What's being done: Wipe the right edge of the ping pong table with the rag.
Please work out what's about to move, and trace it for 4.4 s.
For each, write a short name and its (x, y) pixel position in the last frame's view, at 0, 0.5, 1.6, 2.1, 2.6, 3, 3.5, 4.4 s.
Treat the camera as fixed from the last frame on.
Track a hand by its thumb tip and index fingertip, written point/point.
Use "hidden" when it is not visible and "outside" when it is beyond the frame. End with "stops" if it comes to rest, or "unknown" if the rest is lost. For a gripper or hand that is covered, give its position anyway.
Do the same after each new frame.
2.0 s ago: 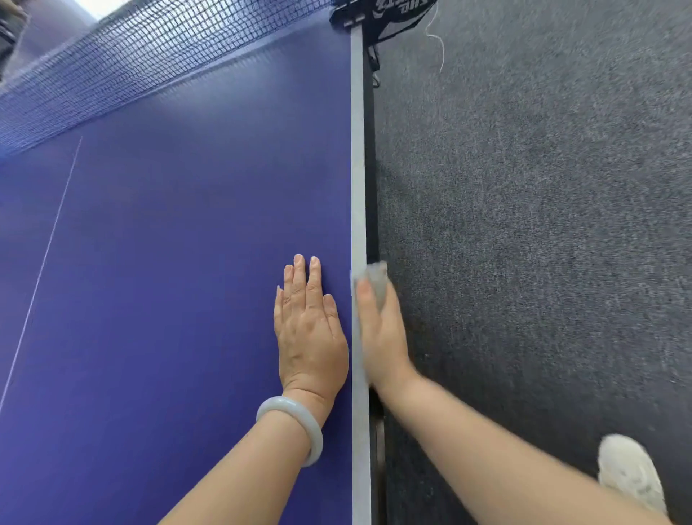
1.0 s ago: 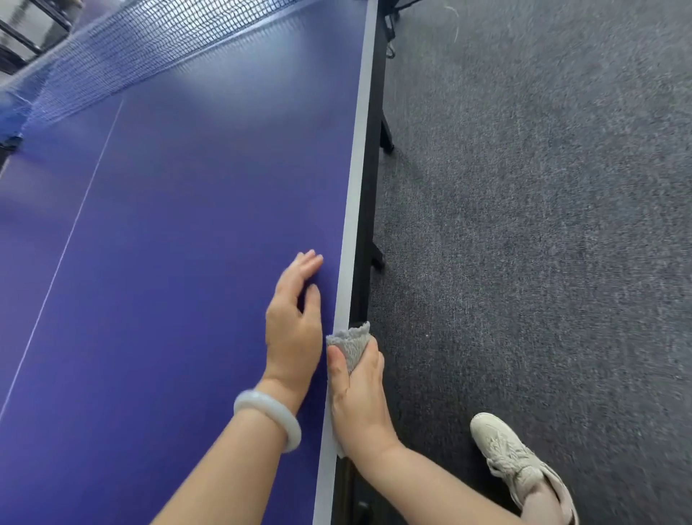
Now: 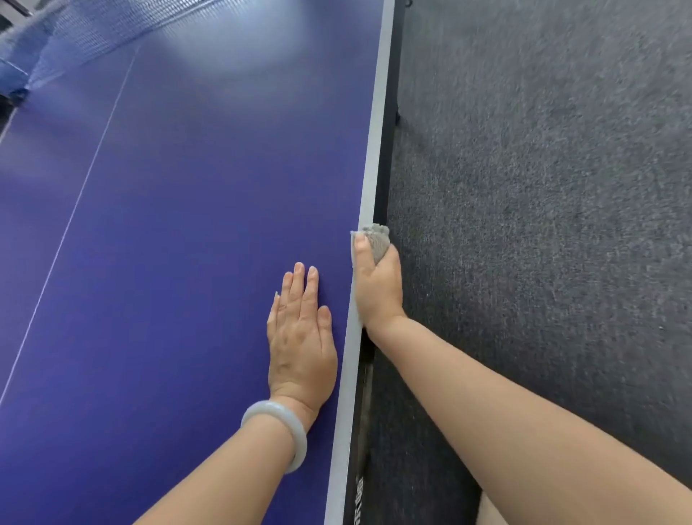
gray cleaning rag: (373, 244) (374, 242) (362, 352) (362, 344) (352, 483) (356, 417) (346, 460) (345, 496)
left hand: (319, 309)/(310, 269) (321, 309)/(310, 269) (316, 306)/(309, 269) (303, 390)/(309, 352) (289, 499)/(287, 444) (289, 489)/(286, 443) (289, 491)/(286, 442) outside
right hand: (358, 234)/(365, 240) (359, 233)/(367, 241) (341, 347)/(360, 342) (342, 343)/(359, 344) (330, 498)/(354, 448) (336, 423)/(355, 396) (326, 470)/(369, 424) (319, 513)/(356, 462)

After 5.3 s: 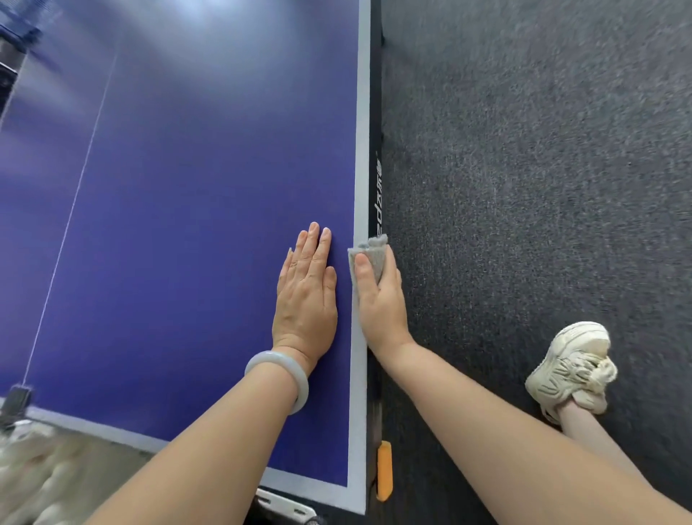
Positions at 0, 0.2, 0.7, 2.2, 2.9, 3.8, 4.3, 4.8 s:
gray cleaning rag: (371, 259) (370, 351) (360, 409) (367, 183) (375, 87) (373, 48) (370, 11) outside
left hand: (325, 267)/(322, 230) (325, 267)/(322, 231) (326, 268)/(321, 232) (338, 116)/(328, 91) (332, 93)/(329, 65) (336, 96)/(330, 68) (328, 38)/(327, 34) outside
right hand: (357, 255)/(372, 245) (359, 352)/(385, 316) (330, 417)/(382, 367) (354, 171)/(370, 180) (367, 77)/(378, 80) (356, 29)/(366, 51) outside/(360, 18) outside/(367, 0)

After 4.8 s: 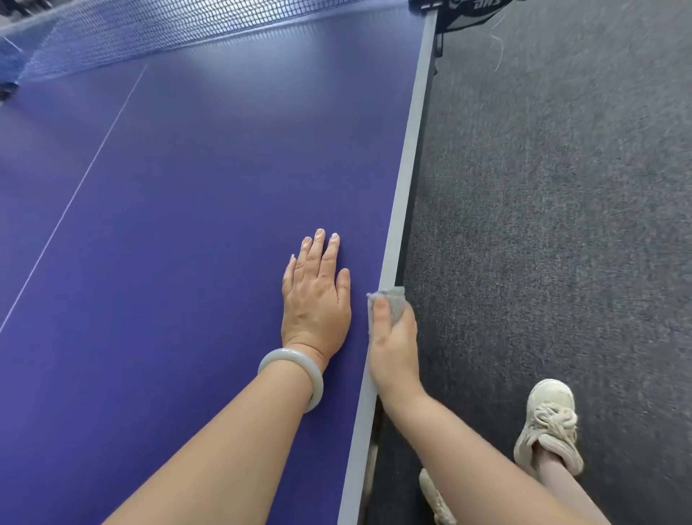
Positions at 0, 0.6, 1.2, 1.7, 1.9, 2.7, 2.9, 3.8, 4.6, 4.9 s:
gray cleaning rag: (391, 306) (404, 213) (405, 193) (408, 187) (415, 151) (424, 107) (420, 138) (426, 79) (433, 49) (430, 65)
left hand: (339, 269)/(331, 235) (344, 269)/(332, 234) (343, 263)/(335, 243) (376, 112)/(369, 94) (375, 114)/(369, 94) (376, 114)/(371, 92) (377, 116)/(370, 95) (393, 50)/(399, 30) stops
right hand: (377, 295)/(382, 295) (392, 205)/(400, 214) (391, 180)/(401, 192) (404, 172)/(413, 181) (409, 132)/(427, 145) (420, 91)/(431, 101) (417, 117)/(425, 134) (425, 55)/(429, 86) (422, 33)/(419, 57) (422, 41)/(419, 74)

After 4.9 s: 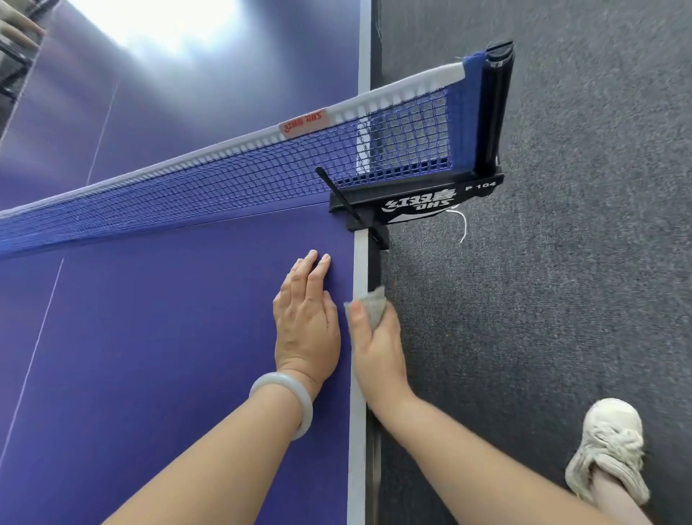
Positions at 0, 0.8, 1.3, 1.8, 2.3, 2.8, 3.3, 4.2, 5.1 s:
gray cleaning rag: (371, 310) (607, 271) outside (468, 18) (373, 162) (366, 117) (364, 143) (374, 54) outside
left hand: (320, 293)/(322, 260) (466, 280)/(467, 273) outside (348, 48)/(352, 40) (329, 81)/(318, 63) (327, 88)/(318, 76) (328, 87)/(320, 70) (323, 41)/(325, 37) (331, 1)/outside
right hand: (351, 301)/(361, 301) (574, 270)/(605, 288) outside outside/(444, 14) (360, 151)/(376, 156) (352, 117)/(353, 105) (349, 142)/(362, 148) (364, 58)/(384, 42) outside

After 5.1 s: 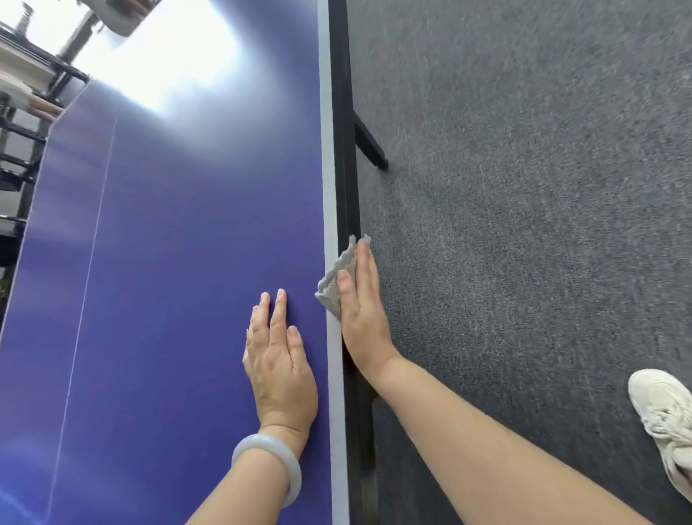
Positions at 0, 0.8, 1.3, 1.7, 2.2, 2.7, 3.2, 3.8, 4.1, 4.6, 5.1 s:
gray cleaning rag: (338, 277) (345, 350) (339, 303) (339, 223) (340, 258) (337, 258) (332, 176) (335, 182) (333, 108) (329, 69) (329, 88)
left hand: (285, 328)/(278, 292) (284, 330)/(278, 294) (285, 329)/(277, 293) (286, 331)/(276, 295) (293, 331)/(284, 302) (291, 196)/(277, 163) (291, 164)/(289, 136) (294, 164)/(290, 141) (294, 163)/(290, 138) (292, 165)/(290, 140) (295, 164)/(295, 142)
right hand: (342, 270)/(363, 241) (337, 350)/(373, 309) (335, 301)/(364, 266) (332, 217)/(362, 199) (330, 247)/(361, 229) (328, 248)/(358, 232) (328, 168)/(354, 144) (326, 180)/(354, 157) (333, 98)/(353, 81) (326, 62)/(348, 43) (324, 80)/(352, 68)

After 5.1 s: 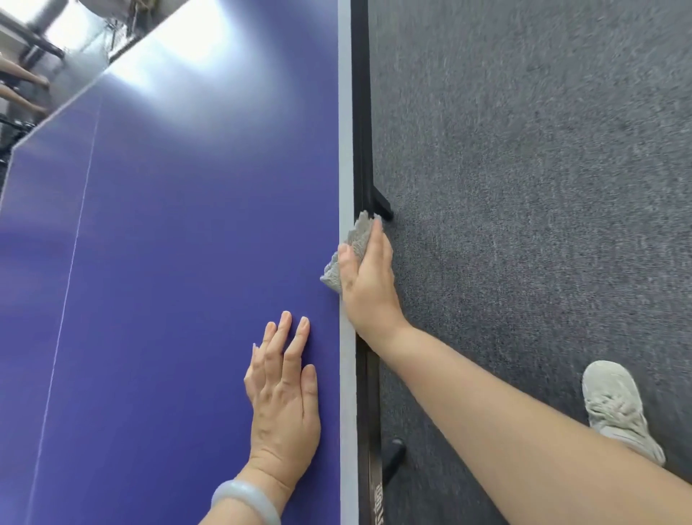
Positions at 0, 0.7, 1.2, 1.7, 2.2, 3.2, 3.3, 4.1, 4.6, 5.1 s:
gray cleaning rag: (348, 248) (349, 225) (351, 215) (349, 157) (348, 95) (349, 120) (348, 93) outside outside outside
left hand: (306, 366)/(305, 322) (303, 169)/(302, 136) (304, 169)/(302, 135) (305, 163)/(301, 135) (305, 170)/(301, 141) (312, 30)/(306, 7) stops
right hand: (344, 248)/(377, 219) (338, 221)/(368, 180) (344, 215)/(375, 179) (345, 145)/(372, 128) (342, 77)/(370, 74) (344, 96)/(368, 105) (343, 65)/(370, 82) outside outside outside

